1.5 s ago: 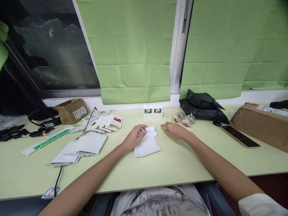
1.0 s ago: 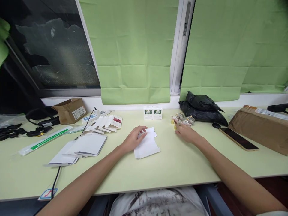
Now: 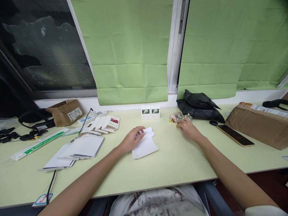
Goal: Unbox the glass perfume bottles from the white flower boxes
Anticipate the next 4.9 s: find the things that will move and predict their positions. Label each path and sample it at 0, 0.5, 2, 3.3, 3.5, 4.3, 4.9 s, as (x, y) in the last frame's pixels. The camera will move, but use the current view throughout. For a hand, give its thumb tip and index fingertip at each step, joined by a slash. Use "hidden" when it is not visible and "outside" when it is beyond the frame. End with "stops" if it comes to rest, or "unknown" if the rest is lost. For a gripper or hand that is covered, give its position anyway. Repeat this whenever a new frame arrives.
white cardboard insert: (145, 144) (143, 144) (150, 136) (112, 138) (99, 144) stops
left hand: (144, 134)/(146, 130) (144, 136)/(141, 128) (143, 129)/(147, 128) (112, 138)/(109, 133) (98, 142)/(92, 138) (100, 143)/(97, 137) (141, 132)/(141, 129)
right hand: (181, 127)/(176, 128) (179, 124)/(173, 123) (156, 131)/(154, 129) (152, 130)/(152, 131) (152, 130)/(152, 132) (151, 131)/(151, 134) (152, 130)/(153, 132)

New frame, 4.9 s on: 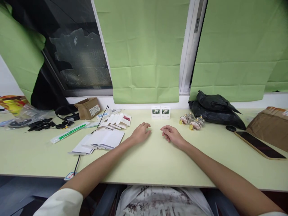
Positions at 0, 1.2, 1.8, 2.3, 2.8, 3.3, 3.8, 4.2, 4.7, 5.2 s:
white box with white flower picture: (156, 113) (156, 123) (157, 128) (157, 134) (157, 134) (157, 134) (154, 130) (153, 129) (153, 131) (153, 132)
left hand: (151, 131)/(151, 127) (156, 120)/(155, 116) (154, 132)/(156, 128) (161, 144)/(160, 127) (162, 144)/(158, 130) (163, 145)/(158, 129) (159, 136)/(154, 128) (158, 136)/(153, 125) (159, 140)/(154, 127) (158, 142)/(155, 128)
right hand: (162, 129)/(162, 131) (168, 124)/(167, 123) (164, 129)/(162, 125) (162, 130)/(161, 125) (162, 131)/(160, 127) (163, 133)/(160, 127) (166, 130)/(162, 132) (162, 131)/(163, 139) (162, 131)/(159, 129) (159, 141)/(158, 127)

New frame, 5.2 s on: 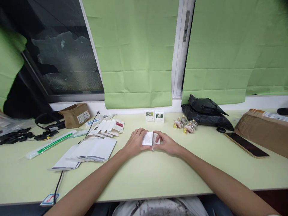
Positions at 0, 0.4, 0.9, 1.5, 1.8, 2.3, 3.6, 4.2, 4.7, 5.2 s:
white box with white flower picture: (147, 139) (148, 141) (149, 140) (140, 136) (137, 128) (142, 129) (146, 131) stops
white cardboard insert: hidden (155, 141) (159, 140) (161, 135) stops
left hand: (153, 148)/(150, 134) (152, 150)/(151, 135) (154, 150)/(153, 134) (144, 142)/(142, 131) (141, 131)/(137, 123) (140, 125)/(145, 125) (146, 131)/(149, 128) (141, 126)/(146, 126) (143, 127)/(148, 127) (144, 128)/(148, 128)
right hand: (154, 148)/(153, 133) (156, 146)/(153, 136) (157, 139)/(156, 137) (170, 133)/(169, 132) (172, 133)/(170, 132) (153, 137)/(153, 143) (155, 142)/(155, 141) (156, 143)/(154, 141) (154, 141)/(154, 141) (155, 139)/(153, 140)

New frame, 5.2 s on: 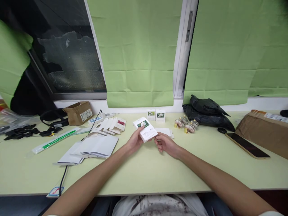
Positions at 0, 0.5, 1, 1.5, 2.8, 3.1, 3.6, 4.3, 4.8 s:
white box with white flower picture: (146, 129) (147, 129) (148, 130) (149, 131) (153, 131) (153, 132) (153, 123) (122, 121) (122, 124)
left hand: (145, 126)/(150, 127) (145, 125)/(151, 130) (147, 127)/(150, 132) (148, 128)/(149, 131) (150, 132)/(152, 132) (148, 129)/(150, 130) (146, 129)/(149, 130) (124, 125)/(125, 125) (120, 126)/(118, 123)
right hand: (156, 137)/(154, 138) (155, 136)/(154, 139) (154, 137)/(152, 137) (151, 143)/(151, 136) (160, 129)/(159, 132) (161, 130)/(162, 136) (163, 127)/(163, 130) (162, 130)/(160, 131) (162, 131)/(160, 132)

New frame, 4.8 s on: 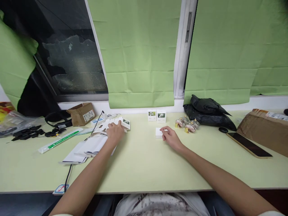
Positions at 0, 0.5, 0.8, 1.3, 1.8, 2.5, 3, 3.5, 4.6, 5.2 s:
white cardboard insert: (160, 132) (160, 132) (160, 132) (163, 133) (155, 135) (154, 133) (152, 143) (150, 147) (150, 145) (145, 136)
glass perfume bottle with green label: hidden hidden hidden hidden hidden hidden (152, 134) (152, 134) (160, 133) (170, 128)
left hand: (121, 126)/(119, 124) (135, 131)/(134, 130) (134, 132)/(132, 130) (148, 136)/(151, 133) (149, 137)/(150, 134) (147, 131)/(145, 124) (148, 132)/(150, 135) (150, 143)/(148, 140) (150, 142)/(153, 140) (145, 131)/(145, 134)
right hand: (162, 130)/(161, 132) (162, 131)/(160, 132) (163, 130)/(161, 132) (170, 129)/(171, 126) (164, 130)/(165, 129) (163, 128)/(162, 127) (162, 132)/(159, 131) (159, 138)/(157, 134) (163, 136)/(160, 124) (170, 130)/(171, 119)

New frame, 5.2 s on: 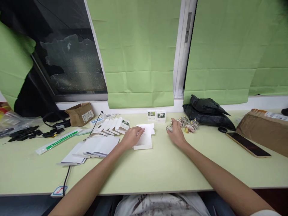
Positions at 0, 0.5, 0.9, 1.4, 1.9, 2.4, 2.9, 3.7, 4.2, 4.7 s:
white cardboard insert: (144, 136) (147, 131) (149, 135) (149, 141) (154, 137) (152, 136) (149, 140) (113, 143) (108, 142) (108, 143)
left hand: (145, 132)/(145, 135) (154, 142)/(152, 143) (144, 125)/(143, 128) (148, 128)/(148, 131) (155, 136)/(155, 133) (152, 134)/(153, 130) (144, 142)/(142, 129) (121, 153)/(124, 151) (115, 150)/(121, 149) (154, 122)/(157, 115)
right hand: (170, 130)/(171, 119) (163, 132)/(160, 126) (156, 138)/(154, 129) (154, 140)/(153, 132) (158, 133)/(159, 129) (157, 134)/(155, 131) (155, 137)/(155, 135) (155, 138)/(154, 140) (154, 139)/(154, 141) (157, 138)/(158, 140)

